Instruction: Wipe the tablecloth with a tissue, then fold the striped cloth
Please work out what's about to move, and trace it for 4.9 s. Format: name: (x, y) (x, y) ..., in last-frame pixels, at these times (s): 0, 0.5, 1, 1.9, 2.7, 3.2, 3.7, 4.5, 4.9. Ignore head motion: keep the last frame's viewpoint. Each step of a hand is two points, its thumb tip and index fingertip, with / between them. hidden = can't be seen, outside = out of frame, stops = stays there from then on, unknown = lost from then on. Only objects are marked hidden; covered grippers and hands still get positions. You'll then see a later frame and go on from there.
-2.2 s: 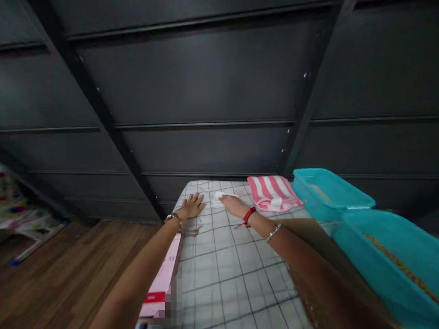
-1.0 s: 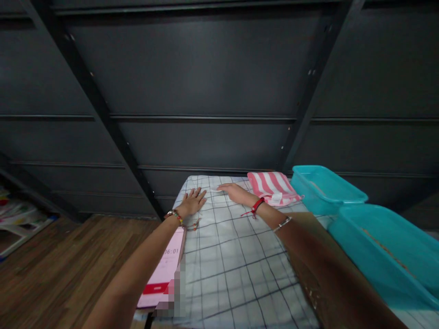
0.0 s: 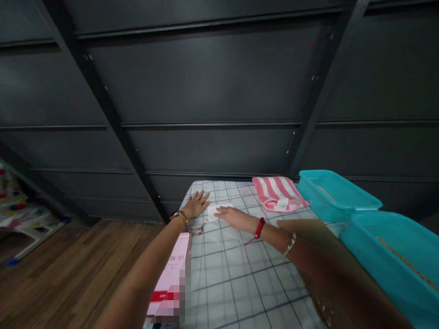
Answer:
white tissue: (213, 212) (219, 219) (226, 226) (225, 246) (236, 220) (232, 221) (231, 263) (245, 301) (243, 243)
left hand: (209, 202)/(208, 194) (206, 206)/(210, 204) (201, 203)/(203, 200) (221, 207)/(221, 198) (212, 210)/(213, 200) (209, 209)/(208, 198) (212, 209)/(211, 198) (216, 266)/(222, 242) outside/(236, 280)
right hand: (227, 218)/(213, 217) (229, 196)/(214, 192) (244, 226)/(224, 234) (243, 245)/(224, 246) (245, 230)/(234, 225) (243, 231)/(230, 226) (258, 271)/(232, 265) (259, 303)/(242, 315) (265, 246)/(242, 244)

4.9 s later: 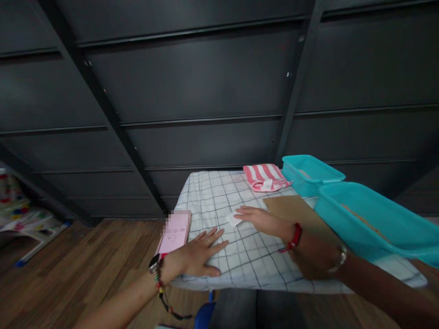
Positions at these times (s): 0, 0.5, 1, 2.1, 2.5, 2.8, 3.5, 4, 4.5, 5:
white tissue: (235, 218) (247, 232) (232, 247) (229, 194) (281, 269) (276, 259) (265, 238) (284, 214) (261, 231) (247, 215)
left hand: (219, 283)/(229, 246) (205, 232)/(207, 226) (196, 244)/(204, 222) (215, 215)/(212, 197) (224, 213)/(220, 198) (230, 206)/(228, 195) (225, 203)/(224, 193) (264, 217)/(272, 213) (226, 205)/(226, 196) (233, 217)/(234, 204)
right hand: (252, 218)/(234, 218) (254, 229)/(243, 238) (228, 236)/(221, 239) (242, 197)/(230, 197) (289, 255)/(278, 266) unknown

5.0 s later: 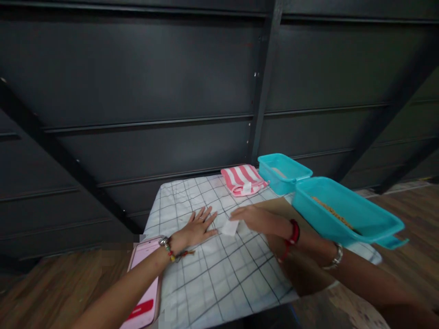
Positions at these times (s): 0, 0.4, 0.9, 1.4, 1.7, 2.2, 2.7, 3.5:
white tissue: (230, 227) (205, 211) (201, 201) (242, 233) (244, 178) (253, 171) (253, 171) (237, 178)
pink and white striped cloth: (244, 180) (244, 180) (244, 180) (244, 180) (244, 180) (243, 180) (243, 178) (203, 197)
left hand: (216, 230)/(215, 214) (185, 212)/(182, 201) (189, 206)/(187, 196) (202, 211)/(203, 201) (212, 233)/(217, 221) (233, 178)/(232, 183) (231, 169)/(231, 168) (188, 192)/(191, 190)
right hand: (244, 220)/(228, 224) (217, 213)/(207, 217) (211, 203)/(204, 204) (256, 221)/(239, 229) (258, 182)/(243, 177) (261, 172)/(253, 169) (260, 170)/(252, 164) (243, 178)/(235, 176)

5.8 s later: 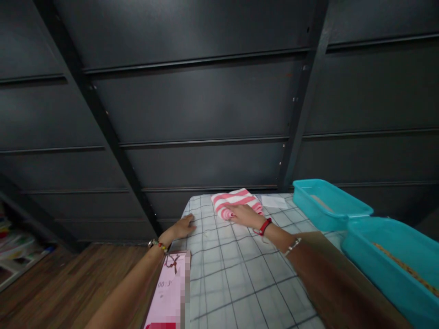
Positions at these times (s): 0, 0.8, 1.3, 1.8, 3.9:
pink and white striped cloth: hidden (225, 219) (236, 204) (239, 249) (249, 261)

